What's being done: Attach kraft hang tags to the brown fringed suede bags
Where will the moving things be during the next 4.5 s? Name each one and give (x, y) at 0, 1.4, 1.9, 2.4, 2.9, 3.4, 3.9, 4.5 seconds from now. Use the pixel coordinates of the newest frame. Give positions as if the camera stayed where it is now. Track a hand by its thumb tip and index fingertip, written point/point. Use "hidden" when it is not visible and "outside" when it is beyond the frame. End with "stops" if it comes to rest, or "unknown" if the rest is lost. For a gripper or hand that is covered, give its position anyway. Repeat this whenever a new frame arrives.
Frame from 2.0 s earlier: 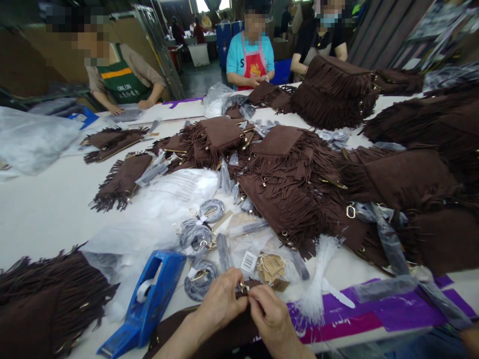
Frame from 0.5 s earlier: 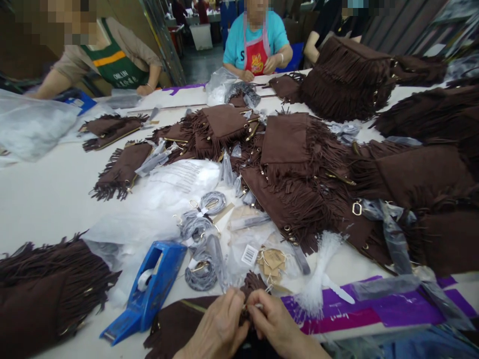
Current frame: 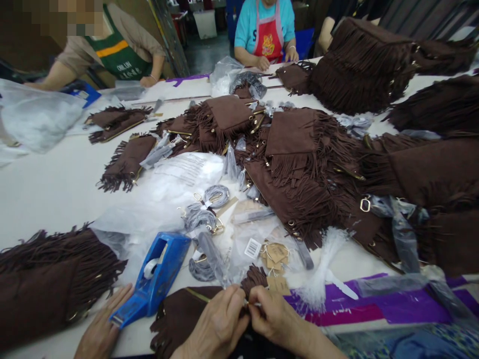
brown fringed suede bag: (201, 319) (202, 319) (201, 316) (207, 316) stops
left hand: (238, 311)/(247, 300) (239, 286)/(243, 292) (240, 279)/(244, 279) (252, 287)/(255, 288) (251, 280)/(252, 287) (245, 271)/(248, 277) (244, 265)/(241, 270) (241, 260)/(239, 265)
right hand: (258, 305)/(252, 311) (257, 302)/(254, 309) (249, 274)/(253, 287) (258, 258)/(260, 269) (256, 256)/(258, 270) (261, 272)/(260, 264) (271, 290)/(259, 281) (263, 300)/(261, 280)

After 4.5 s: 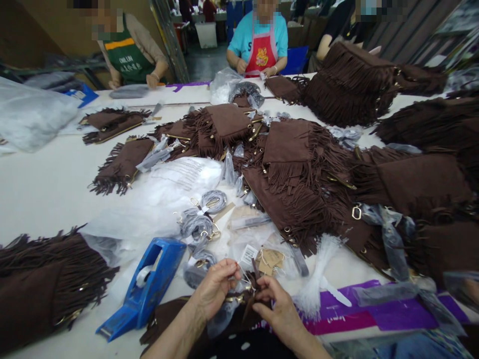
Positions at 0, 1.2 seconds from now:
brown fringed suede bag: (206, 324) (193, 326)
left hand: (238, 266)/(236, 272) (242, 323)/(253, 325)
right hand: (259, 308)/(258, 287) (250, 289)/(255, 296)

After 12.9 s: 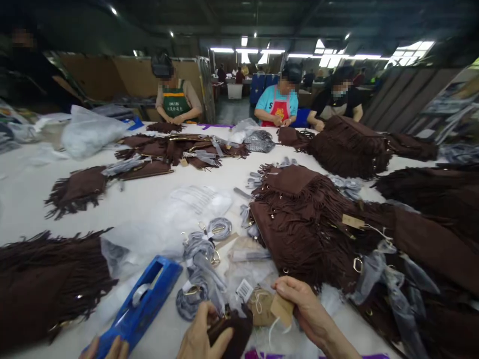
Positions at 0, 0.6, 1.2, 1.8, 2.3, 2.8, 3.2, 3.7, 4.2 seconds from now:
brown fringed suede bag: hidden (191, 343) (191, 343) (203, 341) (216, 336) (214, 337) (212, 340) (196, 347) outside
kraft hang tag with white string: (282, 309) (262, 283) (260, 307) (251, 315) (249, 319) (246, 324) (242, 333) hidden hidden
right hand: (275, 285)/(274, 291) (262, 267)/(261, 271) (271, 296)/(269, 288) (245, 318)/(243, 337) (253, 312)/(247, 329) (247, 295)/(243, 307) (236, 299)/(233, 312) (229, 307)/(225, 319) (222, 300)/(219, 314)

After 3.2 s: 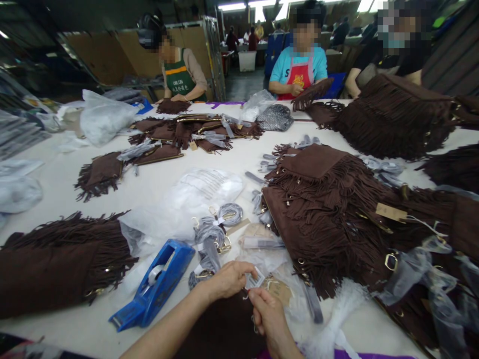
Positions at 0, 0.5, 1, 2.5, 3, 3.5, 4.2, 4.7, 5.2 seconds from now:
brown fringed suede bag: (225, 327) (209, 333) (206, 344) outside (188, 357) (187, 358) (190, 355) (193, 356) outside
left hand: (241, 280)/(254, 280) (221, 318)/(238, 294) (220, 311)/(234, 296) (223, 341)/(226, 329) (225, 334)/(231, 321) (227, 332)/(233, 320) (227, 328)/(234, 318) (223, 313)/(229, 317) (228, 316)/(228, 314)
right hand: (249, 288)/(246, 299) (242, 297)/(238, 306) (235, 289)/(232, 301) (235, 297)/(237, 311) (243, 307)/(237, 311) (237, 312)/(238, 321) (237, 310)/(232, 316) (236, 311)/(234, 325) (236, 309)/(236, 319)

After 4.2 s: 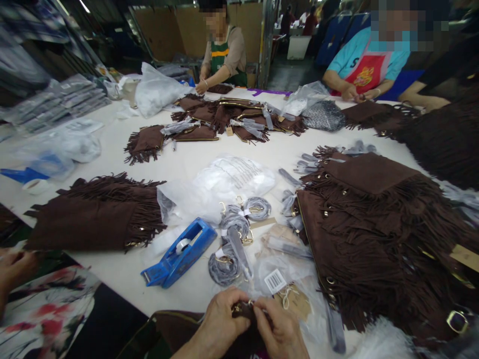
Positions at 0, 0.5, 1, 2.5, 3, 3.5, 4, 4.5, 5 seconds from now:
left hand: (245, 322)/(252, 314) (243, 306)/(249, 312) (246, 310)/(247, 308) (249, 304)/(250, 313) (249, 307)/(251, 309) (253, 307)/(252, 309) (248, 309)/(250, 307) (244, 305)/(245, 305) (254, 303)/(253, 308)
right hand: (258, 309)/(251, 312) (257, 309)/(251, 321) (257, 308)/(252, 315) (258, 303)/(258, 313) (258, 304)/(260, 314) (260, 305)/(261, 317) (262, 309)/(262, 319) (260, 309)/(260, 322) (262, 306)/(261, 326)

